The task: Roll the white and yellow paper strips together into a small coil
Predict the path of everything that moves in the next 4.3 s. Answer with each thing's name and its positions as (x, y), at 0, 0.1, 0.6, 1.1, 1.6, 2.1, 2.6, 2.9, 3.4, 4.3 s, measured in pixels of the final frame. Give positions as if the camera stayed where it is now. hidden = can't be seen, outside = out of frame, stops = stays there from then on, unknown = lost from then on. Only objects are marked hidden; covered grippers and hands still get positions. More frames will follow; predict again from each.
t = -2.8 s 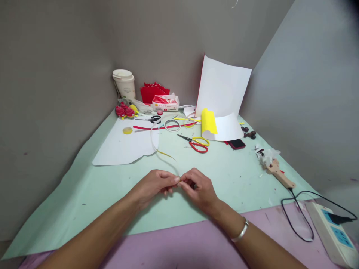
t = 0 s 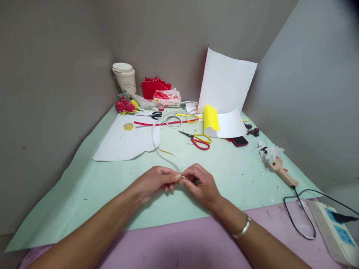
white and yellow paper strips: (157, 149) (158, 149) (160, 145) (157, 149) (161, 140) (159, 147) (157, 150) stops

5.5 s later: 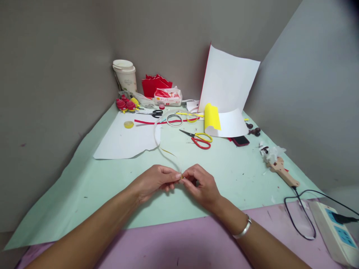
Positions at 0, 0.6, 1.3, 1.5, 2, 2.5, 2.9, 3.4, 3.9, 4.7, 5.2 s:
white and yellow paper strips: (159, 147) (160, 145) (162, 138) (161, 141) (160, 143) (161, 142) (161, 140) (162, 142) (161, 139) (162, 138) (162, 141)

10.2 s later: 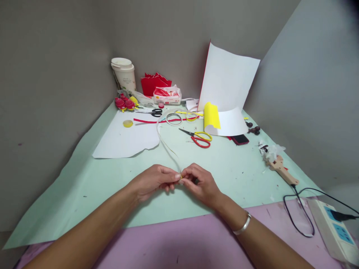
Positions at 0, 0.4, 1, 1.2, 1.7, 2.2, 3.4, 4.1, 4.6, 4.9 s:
white and yellow paper strips: (162, 140) (158, 146) (159, 144) (159, 145) (161, 139) (159, 144) (159, 144) (160, 142) (158, 144) (157, 145)

